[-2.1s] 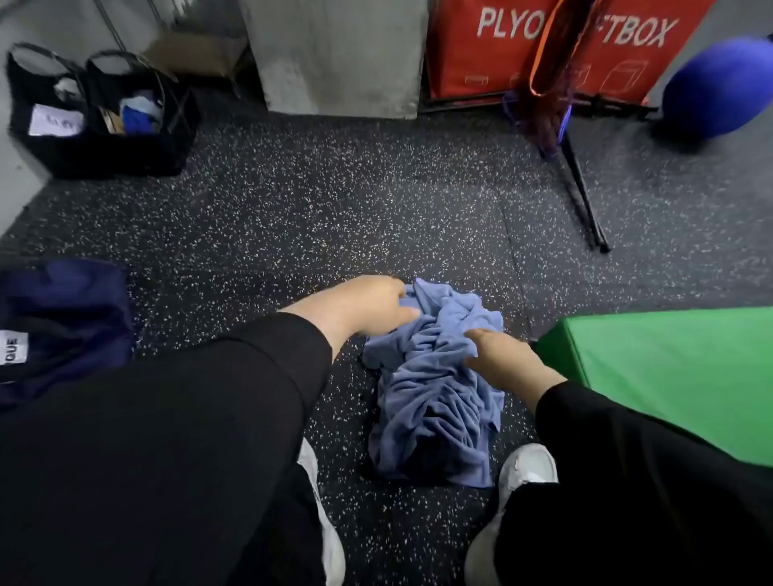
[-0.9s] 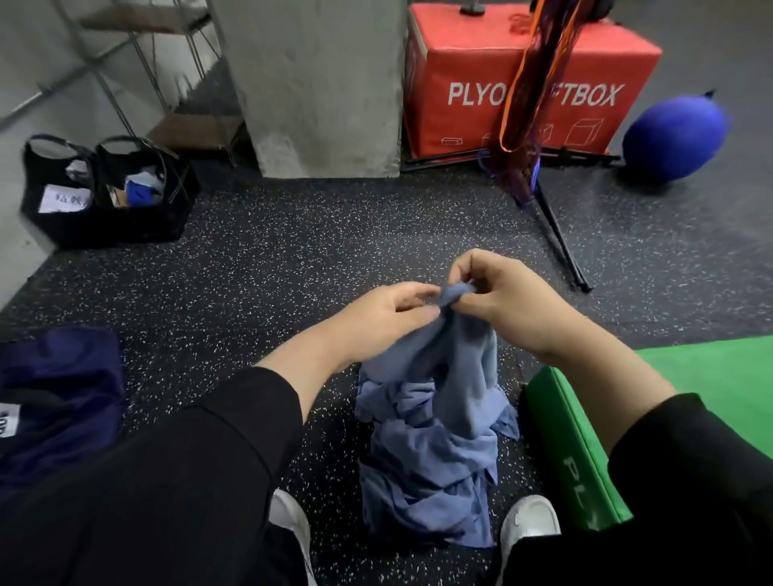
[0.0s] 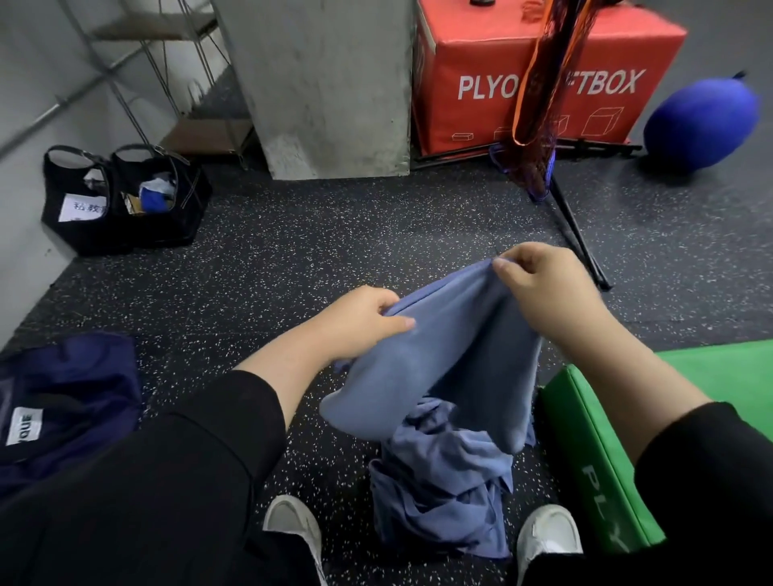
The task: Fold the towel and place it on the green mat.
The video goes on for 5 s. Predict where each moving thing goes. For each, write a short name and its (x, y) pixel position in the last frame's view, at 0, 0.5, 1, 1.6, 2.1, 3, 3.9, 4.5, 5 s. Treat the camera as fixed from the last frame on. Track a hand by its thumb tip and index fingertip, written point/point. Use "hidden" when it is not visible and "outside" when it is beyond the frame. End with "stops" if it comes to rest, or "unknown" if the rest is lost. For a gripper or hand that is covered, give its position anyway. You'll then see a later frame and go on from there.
blue towel: (444, 350) (435, 375) (451, 328) (439, 378) (436, 333) (432, 353) (427, 370) (412, 358) (419, 335)
left hand: (414, 321)/(392, 329) (430, 305)/(427, 309) (371, 315)/(364, 330) (435, 300)/(431, 313) (418, 273)/(411, 300) (423, 304)/(429, 284) (418, 318)/(403, 319) (363, 298)/(362, 302) (375, 282)/(378, 271)
right hand: (496, 263)/(492, 272) (438, 304)/(444, 313) (502, 273)/(504, 288) (436, 318)/(427, 314) (449, 301)/(430, 276) (439, 314)/(441, 314) (436, 325)/(461, 317) (439, 323)/(447, 313) (457, 300)/(458, 308)

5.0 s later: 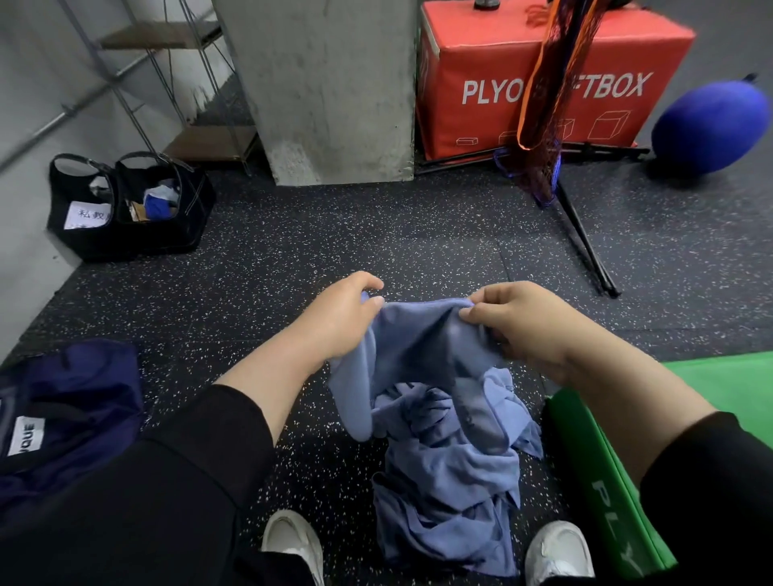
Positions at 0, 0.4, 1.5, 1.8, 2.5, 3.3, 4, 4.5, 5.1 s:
blue towel: (423, 350) (434, 374) (433, 368) (433, 376) (444, 366) (442, 356) (425, 377) (426, 370) (432, 354)
left hand: (377, 295)/(381, 284) (396, 294)/(403, 252) (430, 306)/(449, 253) (450, 309)/(462, 254) (440, 318)/(427, 326) (327, 349)/(343, 349) (298, 349)/(303, 350) (280, 336)/(300, 327) (292, 295)/(298, 305)
right hand: (462, 315)/(463, 323) (457, 293)/(464, 311) (453, 302)/(451, 300) (458, 293)/(446, 298) (464, 303)/(451, 303) (512, 291)/(503, 294) (550, 314)/(541, 314) (558, 318)/(549, 315) (576, 308)/(564, 304)

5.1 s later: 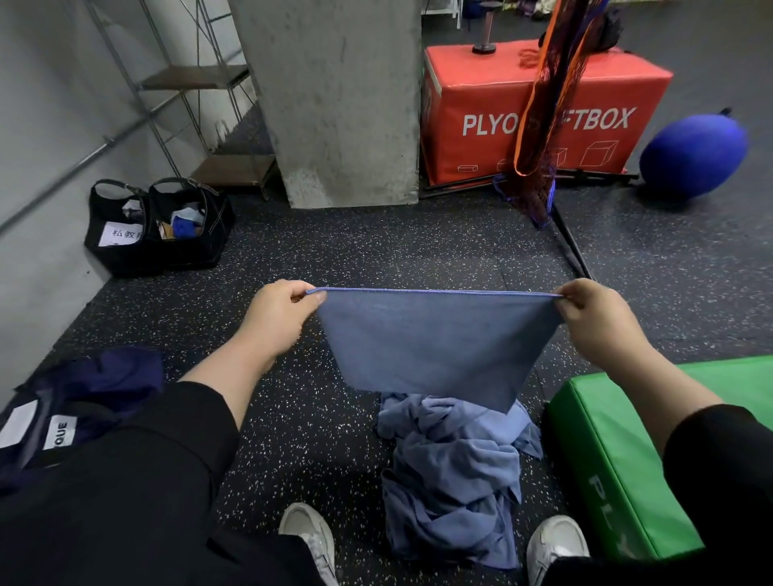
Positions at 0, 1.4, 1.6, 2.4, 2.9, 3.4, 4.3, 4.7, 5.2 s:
blue towel: (437, 342) (418, 373) (435, 366) (423, 332) (420, 337) (417, 354) (433, 364) (429, 345) (420, 329)
left hand: (320, 291)/(324, 300) (421, 308)/(427, 293) (414, 362)/(403, 358) (306, 287)/(316, 291) (342, 275)/(339, 287) (414, 282)/(409, 304) (441, 317)/(460, 309) (426, 329)/(423, 280) (403, 291)/(388, 296)
right hand: (559, 304)/(550, 301) (429, 303)/(433, 310) (453, 284)/(456, 293) (523, 275)/(511, 281) (520, 286)/(519, 291) (457, 303)/(445, 316) (451, 293)/(445, 294) (457, 298)/(433, 296) (471, 284)/(461, 292)

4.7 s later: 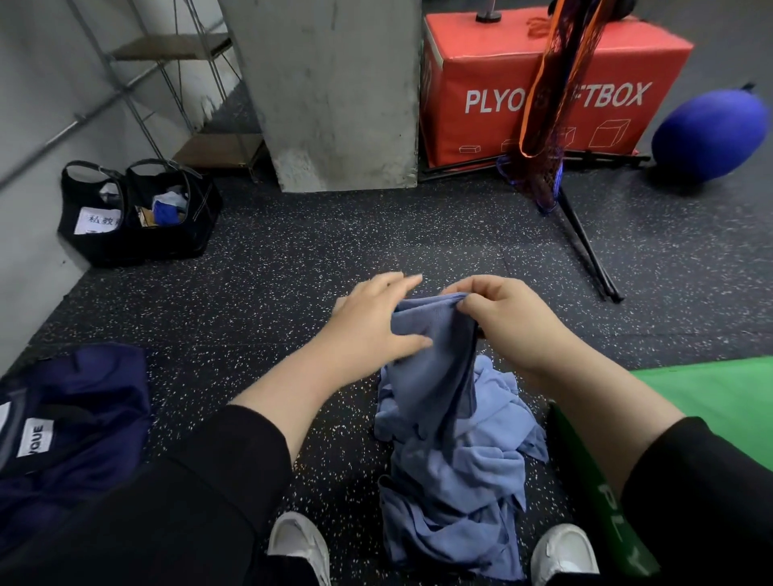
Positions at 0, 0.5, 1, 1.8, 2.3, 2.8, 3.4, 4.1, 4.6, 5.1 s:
blue towel: (432, 360) (422, 342) (438, 355) (414, 351) (429, 348) (434, 355) (456, 359) (509, 351) (631, 384) (671, 409)
left hand: (428, 342)/(424, 283) (402, 298)/(384, 304) (420, 310)/(396, 323) (392, 287)/(408, 260) (436, 351)/(438, 325) (436, 393)/(437, 359) (385, 425)/(381, 404) (412, 367)/(411, 354) (553, 384)/(545, 387) (604, 403)/(601, 403)
right hand: (465, 307)/(437, 304) (481, 289)/(470, 299) (468, 291)/(458, 297) (428, 300)/(430, 316) (445, 290)/(439, 286) (483, 270)/(479, 264) (558, 292)/(554, 290) (630, 328)/(628, 326) (751, 369)/(741, 364) outside

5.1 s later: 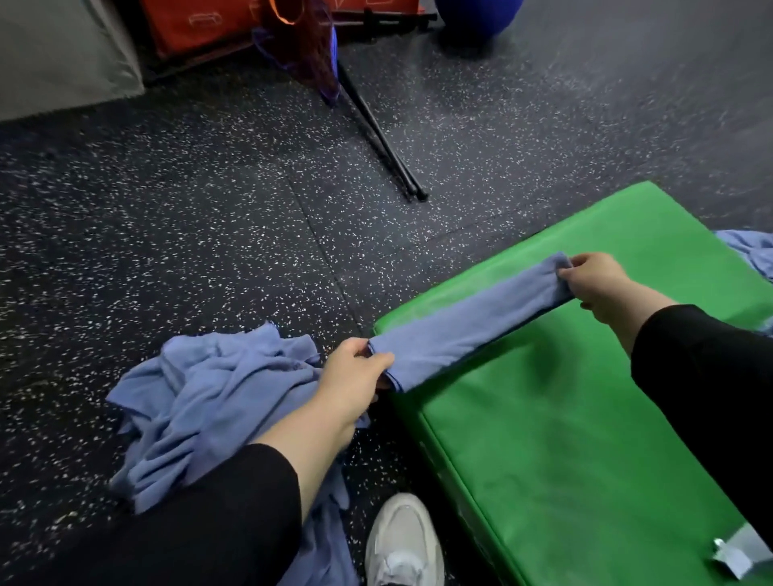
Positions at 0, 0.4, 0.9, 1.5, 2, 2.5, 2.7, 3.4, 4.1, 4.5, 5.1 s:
left hand: (389, 356)/(385, 358) (410, 355)/(409, 316) (333, 373)/(335, 359) (18, 503)/(26, 494) outside/(26, 406) outside/(7, 512) outside/(22, 485) outside unknown
right hand: (566, 274)/(564, 273) (478, 285)/(493, 264) (382, 311)/(390, 283) (197, 428)/(192, 415) (138, 364)/(149, 370) (214, 445)/(194, 423) (211, 426)/(174, 416) outside outside outside outside

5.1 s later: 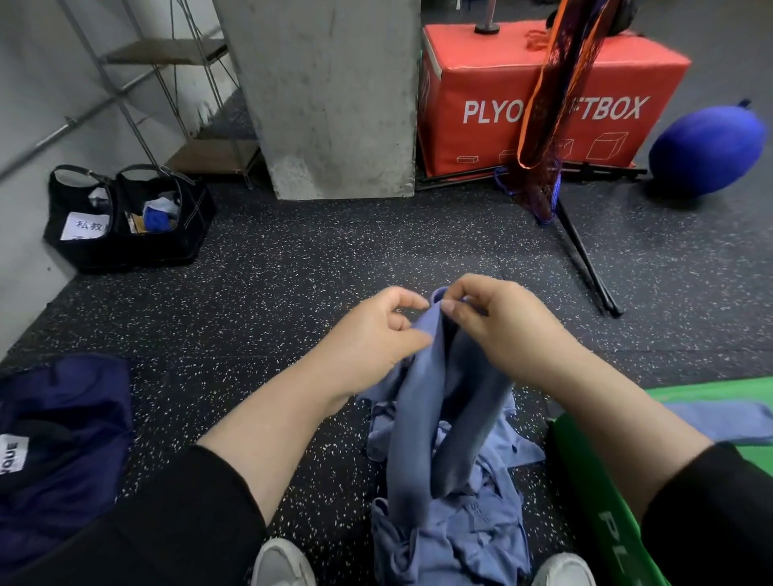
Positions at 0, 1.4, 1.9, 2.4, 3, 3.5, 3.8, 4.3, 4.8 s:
blue towel: (441, 393) (425, 394) (433, 377) (428, 378) (420, 388) (421, 386) (415, 398) (428, 373) (437, 402)
left hand: (425, 335)/(431, 314) (432, 332)/(435, 338) (421, 317)/(426, 300) (397, 303)/(402, 300) (382, 313)/(408, 303) (419, 322)/(420, 294) (421, 322)/(434, 292) (403, 303)/(418, 262) (440, 353)/(414, 364)
right hand: (443, 305)/(449, 314) (442, 338)/(435, 318) (440, 329)/(447, 335) (449, 317)/(477, 332) (444, 306)/(467, 329) (436, 318)/(431, 337) (425, 322)/(415, 341) (454, 313)/(429, 315) (454, 312)/(452, 321)

